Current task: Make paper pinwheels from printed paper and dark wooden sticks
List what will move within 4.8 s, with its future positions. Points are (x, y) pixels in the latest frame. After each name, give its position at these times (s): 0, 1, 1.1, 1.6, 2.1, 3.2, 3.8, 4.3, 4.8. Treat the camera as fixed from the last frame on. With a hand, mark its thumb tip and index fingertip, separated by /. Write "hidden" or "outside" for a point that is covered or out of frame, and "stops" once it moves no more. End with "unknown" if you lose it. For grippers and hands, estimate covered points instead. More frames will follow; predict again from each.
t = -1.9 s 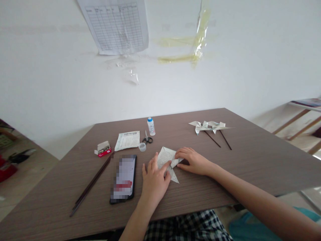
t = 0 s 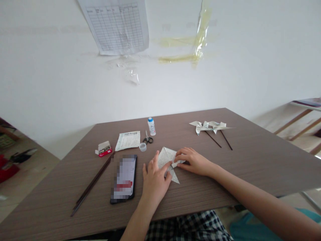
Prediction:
left hand: (164, 173)/(171, 163) (164, 172)/(170, 162) (165, 172)/(170, 162) (165, 172)/(169, 161) (164, 173)/(170, 163) (165, 173)/(171, 164) (164, 172)/(169, 160) (158, 166)/(159, 162) (161, 168)/(160, 159)
right hand: (177, 165)/(173, 164) (177, 165)/(174, 165) (177, 165)/(174, 165) (177, 165)/(174, 165) (177, 165)/(173, 164) (177, 166)/(174, 163) (178, 166)/(174, 162) (180, 157)/(174, 157) (181, 159)/(177, 160)

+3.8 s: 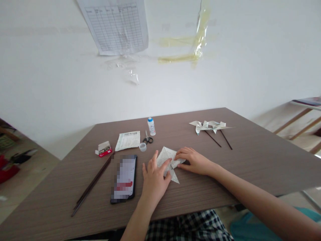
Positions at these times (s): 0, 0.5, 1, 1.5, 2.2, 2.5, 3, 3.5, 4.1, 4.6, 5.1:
glue bottle with blue top: (151, 127) (151, 127) (151, 127) (151, 127) (151, 127) (151, 127) (151, 127) (152, 127) (156, 128) (172, 132) (182, 138)
left hand: (164, 172)/(169, 160) (158, 166)/(159, 162) (161, 168)/(160, 159) (162, 165)/(159, 155) (160, 169)/(159, 157) (160, 171)/(159, 157) (160, 171)/(159, 157) (161, 172)/(159, 157) (161, 171)/(159, 157) (157, 167)/(159, 156) (160, 172)/(162, 158)
right hand: (178, 166)/(174, 162) (180, 156)/(175, 157) (181, 159)/(177, 160) (179, 165)/(174, 159) (180, 168)/(174, 162) (179, 164)/(172, 159) (169, 137)/(160, 133) (162, 133)/(149, 127) (164, 134)/(151, 127) (176, 137)/(168, 128) (176, 143)/(174, 133)

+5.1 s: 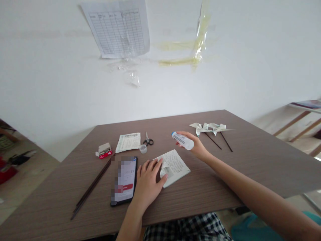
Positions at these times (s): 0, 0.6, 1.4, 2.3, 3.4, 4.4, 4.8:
glue bottle with blue top: (183, 141) (174, 151) (178, 145) (179, 143) (181, 143) (159, 130) (153, 128)
right hand: (176, 145)/(174, 135) (168, 157)/(173, 156) (171, 150)/(173, 149) (171, 148)/(173, 149) (175, 147)/(172, 137) (163, 132)/(153, 131) (158, 130)/(148, 128)

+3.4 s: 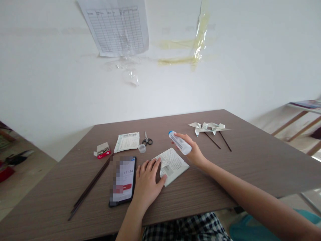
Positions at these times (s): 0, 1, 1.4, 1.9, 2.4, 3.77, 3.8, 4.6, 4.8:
glue bottle with blue top: (180, 143) (158, 130) (152, 128) stops
right hand: (175, 147)/(171, 137) (162, 132)/(152, 130) (157, 130)/(147, 128) (155, 134)/(145, 128) (161, 134)/(153, 133) (172, 177)/(169, 168) (171, 176)/(169, 168) (171, 172)/(168, 167) (174, 170)/(169, 170)

